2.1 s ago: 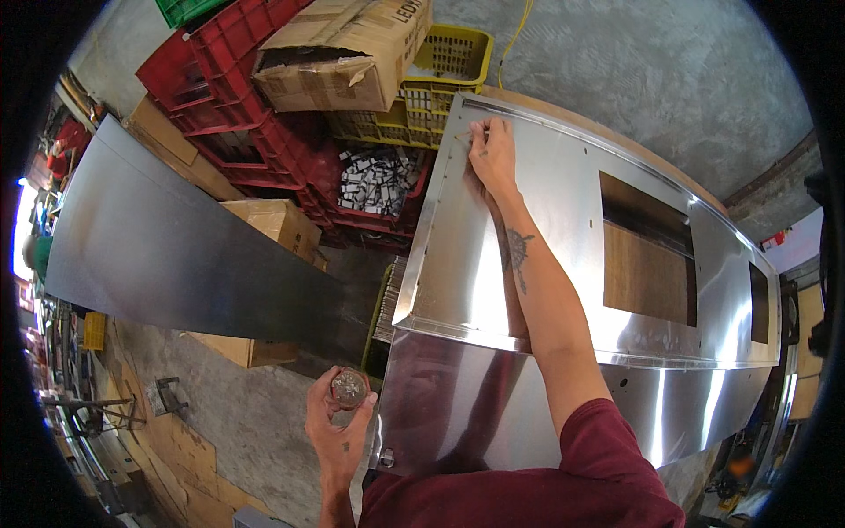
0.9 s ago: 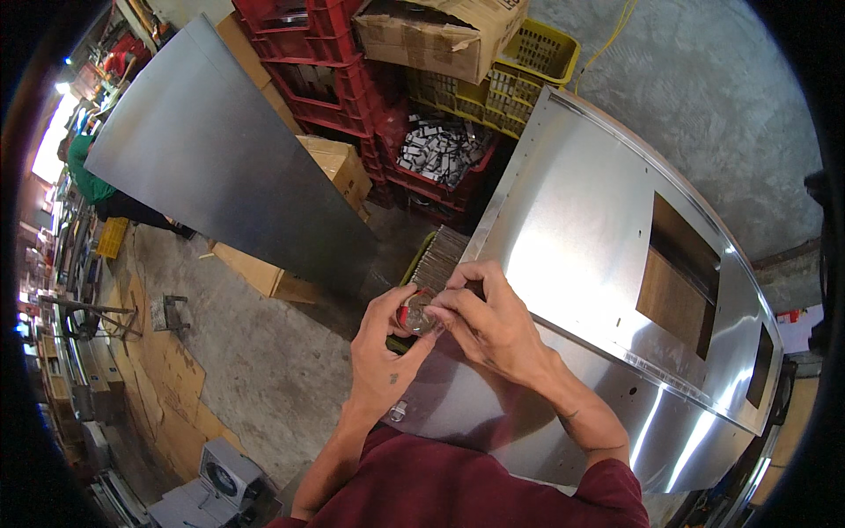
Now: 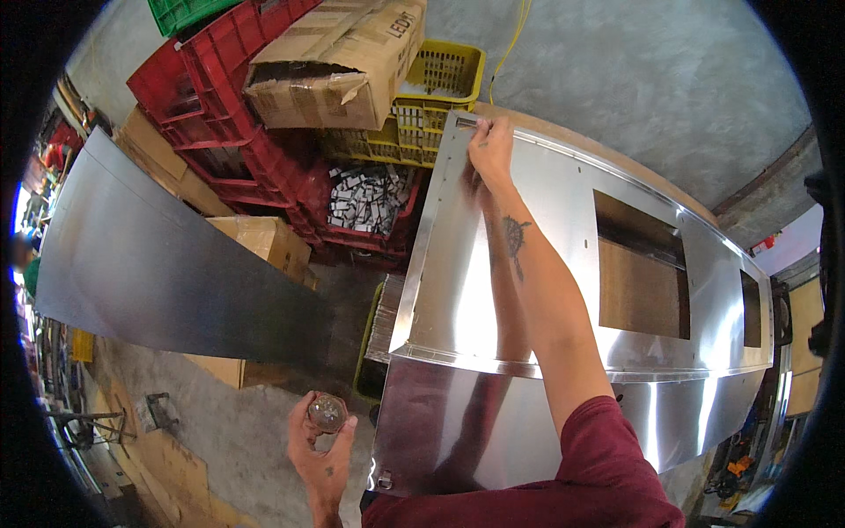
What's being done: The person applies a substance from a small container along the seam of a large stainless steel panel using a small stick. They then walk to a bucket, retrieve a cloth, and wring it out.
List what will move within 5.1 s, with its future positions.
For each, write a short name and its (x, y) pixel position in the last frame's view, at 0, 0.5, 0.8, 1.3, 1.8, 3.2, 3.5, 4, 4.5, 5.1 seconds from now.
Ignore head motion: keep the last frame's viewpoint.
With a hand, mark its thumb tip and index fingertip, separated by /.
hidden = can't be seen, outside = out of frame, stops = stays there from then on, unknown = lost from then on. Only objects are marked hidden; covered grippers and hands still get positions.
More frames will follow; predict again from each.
small clear plastic cup with red label: (326, 413) (329, 412) (329, 410) (331, 411) (330, 413) (344, 396) (331, 389) (317, 395) (318, 387) (318, 385)
thin yellow stick: hidden hidden hidden hidden hidden (356, 383) (451, 152) (460, 101) hidden hidden
left hand: (351, 422)/(311, 396) (353, 422)/(315, 393) (353, 421)/(313, 393) (354, 421)/(313, 392) (352, 423)/(313, 394) (369, 405)/(328, 371) (356, 400)/(316, 370) (338, 398)/(296, 374) (341, 389)/(301, 368) (342, 390)/(300, 368)
right hand: (478, 119)/(485, 123) (469, 123)/(478, 126) (468, 124)/(476, 126) (467, 124)/(476, 125) (466, 124)/(473, 126) (376, 379)/(379, 366) (469, 150)/(472, 156) (469, 93)/(478, 97) stops

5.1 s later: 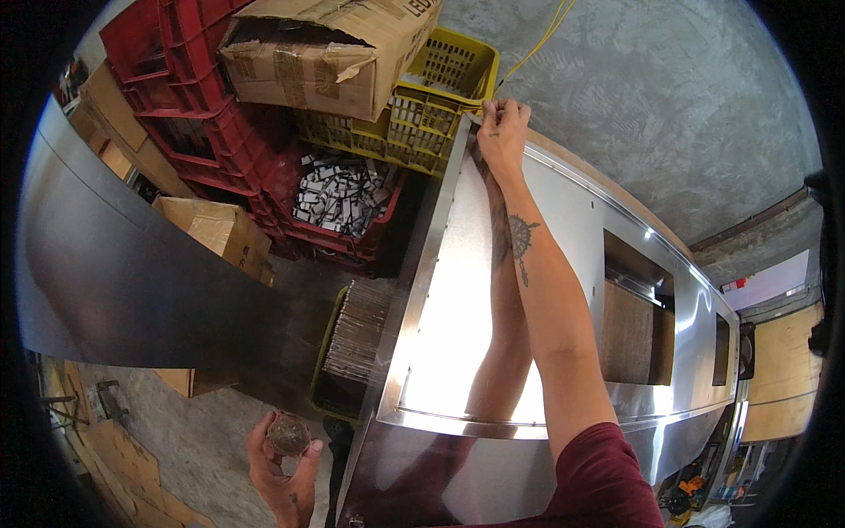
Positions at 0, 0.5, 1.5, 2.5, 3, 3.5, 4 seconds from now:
right hand: (486, 103)/(494, 107) (494, 106)/(501, 108) (496, 116)/(505, 117) stops

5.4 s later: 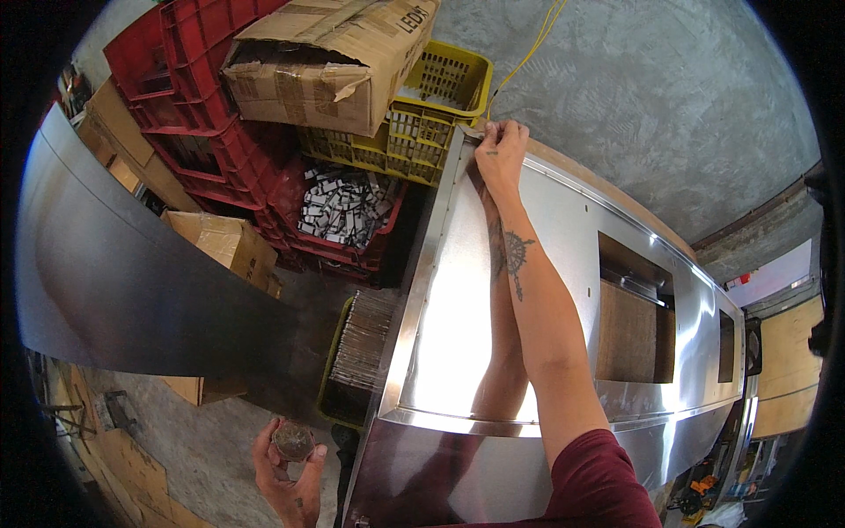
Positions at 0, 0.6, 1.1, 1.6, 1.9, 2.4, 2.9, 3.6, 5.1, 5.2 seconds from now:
small clear plastic cup with red label: (293, 442) (294, 442) (293, 443) (281, 443) (289, 455) (342, 505) outside outside (719, 485) (723, 480)
thin yellow stick: (477, 132) (477, 132) (475, 133) (490, 145) (447, 267) outside outside outside (723, 489) (727, 483)
left hand: (322, 449)/(272, 420) (320, 449)/(271, 420) (319, 448)/(268, 421) (309, 451)/(258, 420) (320, 467)/(264, 430) (367, 511)/(317, 488) outside outside (714, 491)/(725, 478) (717, 487)/(728, 474)
right hand: (489, 124)/(495, 127) (488, 123)/(494, 126) (487, 127)/(495, 126) (505, 137)/(506, 145) (479, 258)/(473, 257) outside/(432, 527) outside outside (721, 490)/(725, 490) (725, 486)/(728, 485)

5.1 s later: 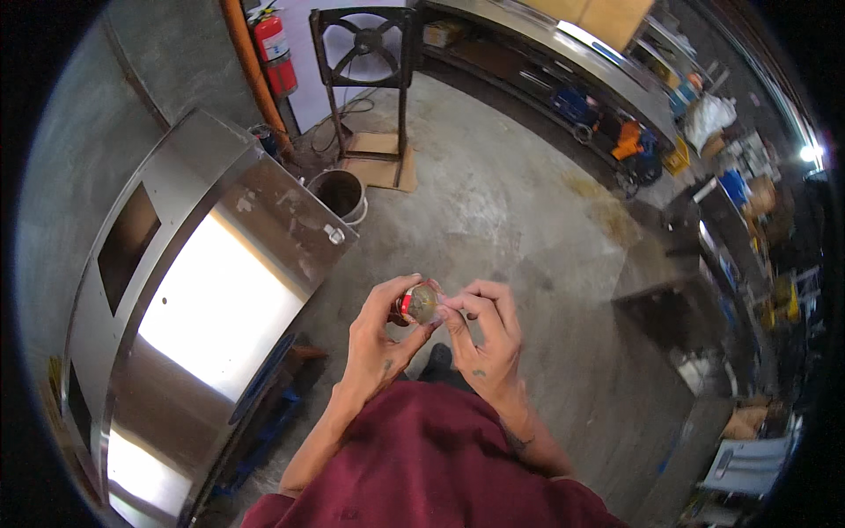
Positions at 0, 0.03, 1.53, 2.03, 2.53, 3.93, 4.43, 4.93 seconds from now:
small clear plastic cup with red label: (419, 304) (429, 276) (248, 182) (251, 181) (264, 178) (265, 165) (255, 143) (255, 141)
thin yellow stick: (437, 305) (445, 275) (232, 122) (233, 130) (225, 130) (242, 128) stops
left hand: (432, 323)/(414, 277) (441, 300)/(422, 254) (259, 171)/(233, 193) (257, 171)/(236, 194) (267, 168)/(248, 190) (270, 156)/(250, 174) (267, 140)/(239, 149) (266, 137)/(239, 146)
right hand: (440, 311)/(449, 301) (448, 284)/(456, 274) (229, 112)/(229, 117) (234, 120)/(231, 126) (228, 123)/(225, 122) (232, 124)/(234, 128) (247, 124)/(239, 118) (250, 124)/(242, 120)

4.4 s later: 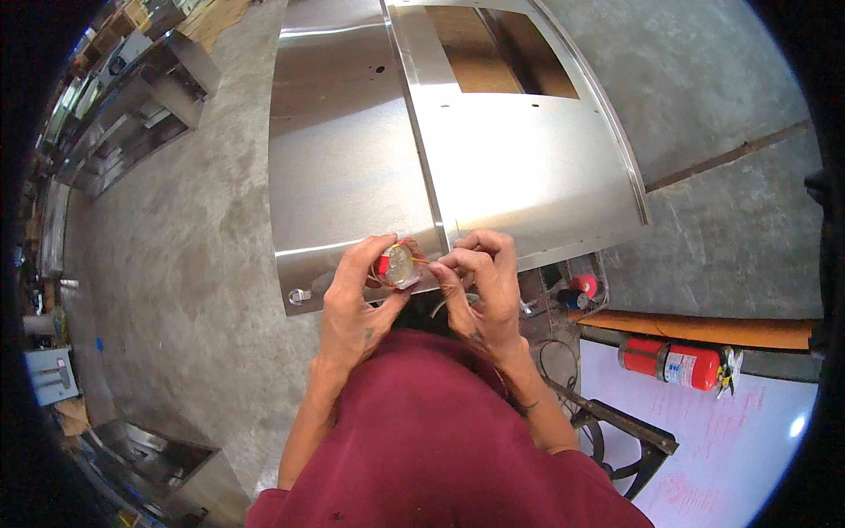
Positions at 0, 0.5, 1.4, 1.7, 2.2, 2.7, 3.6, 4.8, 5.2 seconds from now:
small clear plastic cup with red label: (399, 265) (399, 266) (398, 262) (391, 260) (369, 258) (368, 259) (367, 257) (393, 252) (413, 247)
thin yellow stick: (420, 261) (407, 265) (438, 274) (476, 252) (477, 266) (475, 265) (475, 265) (477, 263) (472, 238)
left hand: (407, 285)/(391, 235) (408, 287)/(391, 237) (413, 283)/(393, 232) (403, 280)/(383, 232) (386, 277)/(362, 232) (386, 278)/(360, 233) (385, 275)/(360, 231) (402, 272)/(387, 226) (416, 270)/(408, 218)
right hand: (431, 268)/(443, 259) (422, 272)/(432, 262) (452, 280)/(465, 272) (492, 248)/(498, 246) (492, 252)/(497, 253) (492, 252)/(496, 252) (492, 252)/(496, 252) (492, 260)/(498, 255) (483, 244)/(497, 233)

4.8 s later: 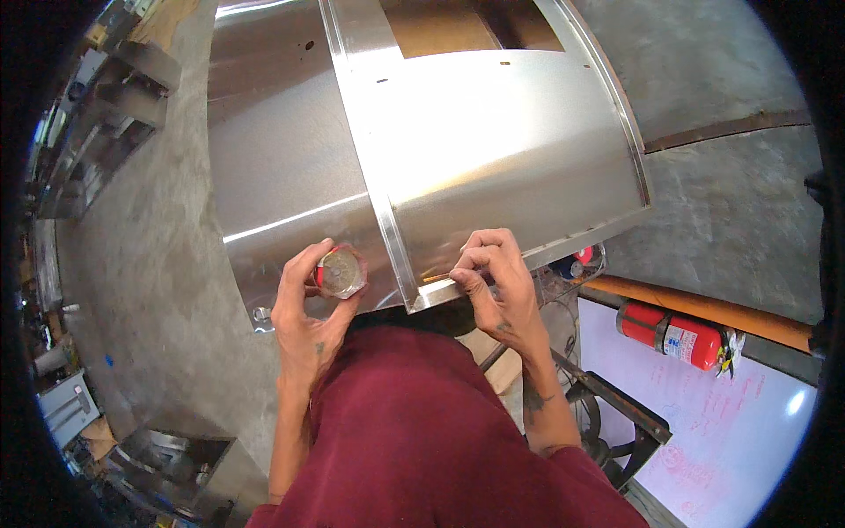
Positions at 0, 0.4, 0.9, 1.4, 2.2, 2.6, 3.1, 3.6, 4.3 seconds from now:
small clear plastic cup with red label: (339, 272) (360, 266) (375, 272) (355, 265) (341, 267) stops
thin yellow stick: (437, 277) (420, 264) (386, 265) (455, 266) (438, 283) (438, 284) (437, 283) (452, 278) (470, 270)
left hand: (355, 290)/(326, 244) (368, 289)/(347, 236) (384, 291)/(365, 239) (365, 286)/(343, 235) (352, 287)/(325, 238) stops
right hand: (455, 272)/(463, 266) (435, 269)/(450, 256) (403, 270)/(407, 257) (476, 258)/(480, 253) (455, 273)/(460, 265) (455, 275)/(458, 266) (454, 276)/(457, 268) (474, 267)/(478, 262) (490, 259)/(493, 254)

